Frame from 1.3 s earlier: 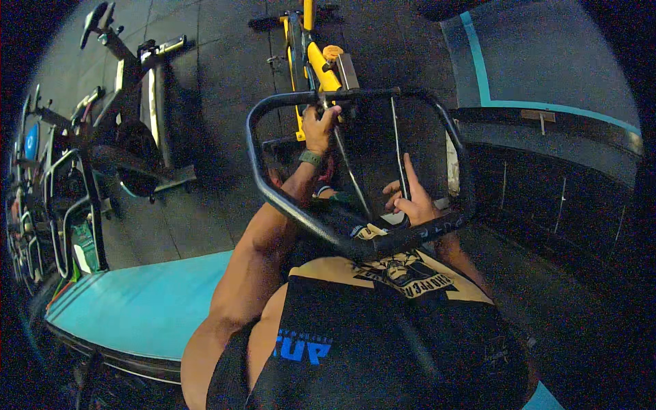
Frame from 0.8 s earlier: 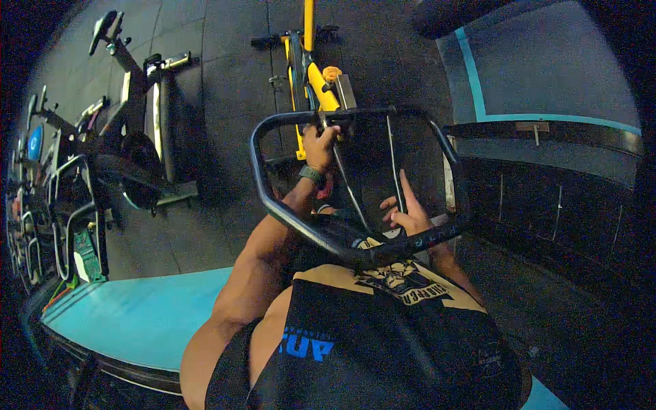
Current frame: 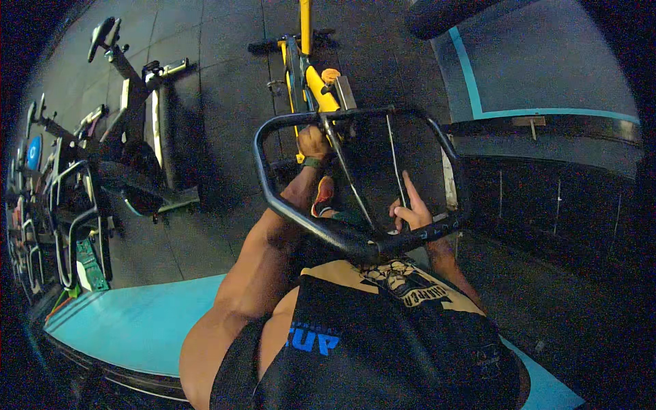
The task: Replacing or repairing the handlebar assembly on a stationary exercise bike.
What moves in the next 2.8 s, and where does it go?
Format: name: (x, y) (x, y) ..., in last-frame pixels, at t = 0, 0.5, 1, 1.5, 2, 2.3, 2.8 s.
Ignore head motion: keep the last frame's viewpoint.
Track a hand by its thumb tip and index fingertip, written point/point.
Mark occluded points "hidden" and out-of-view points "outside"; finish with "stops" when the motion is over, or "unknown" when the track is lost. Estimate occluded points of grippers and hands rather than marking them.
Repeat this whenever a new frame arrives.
black loop handlebar assembly: (361, 180) (367, 177) (369, 181) (360, 176) (362, 173) (367, 166) (360, 153)
left hand: (321, 131)/(318, 134) (326, 128)/(331, 129) (330, 131)/(332, 137) (323, 135)/(324, 128) (307, 132)/(307, 122) (320, 126)/(319, 121) (322, 117)/(319, 112)
right hand: (397, 210)/(406, 174) (402, 203)/(409, 170) (407, 210)/(412, 175) (406, 209)/(409, 172) (394, 206)/(400, 167) (397, 202)/(402, 161) (380, 195)/(371, 168)

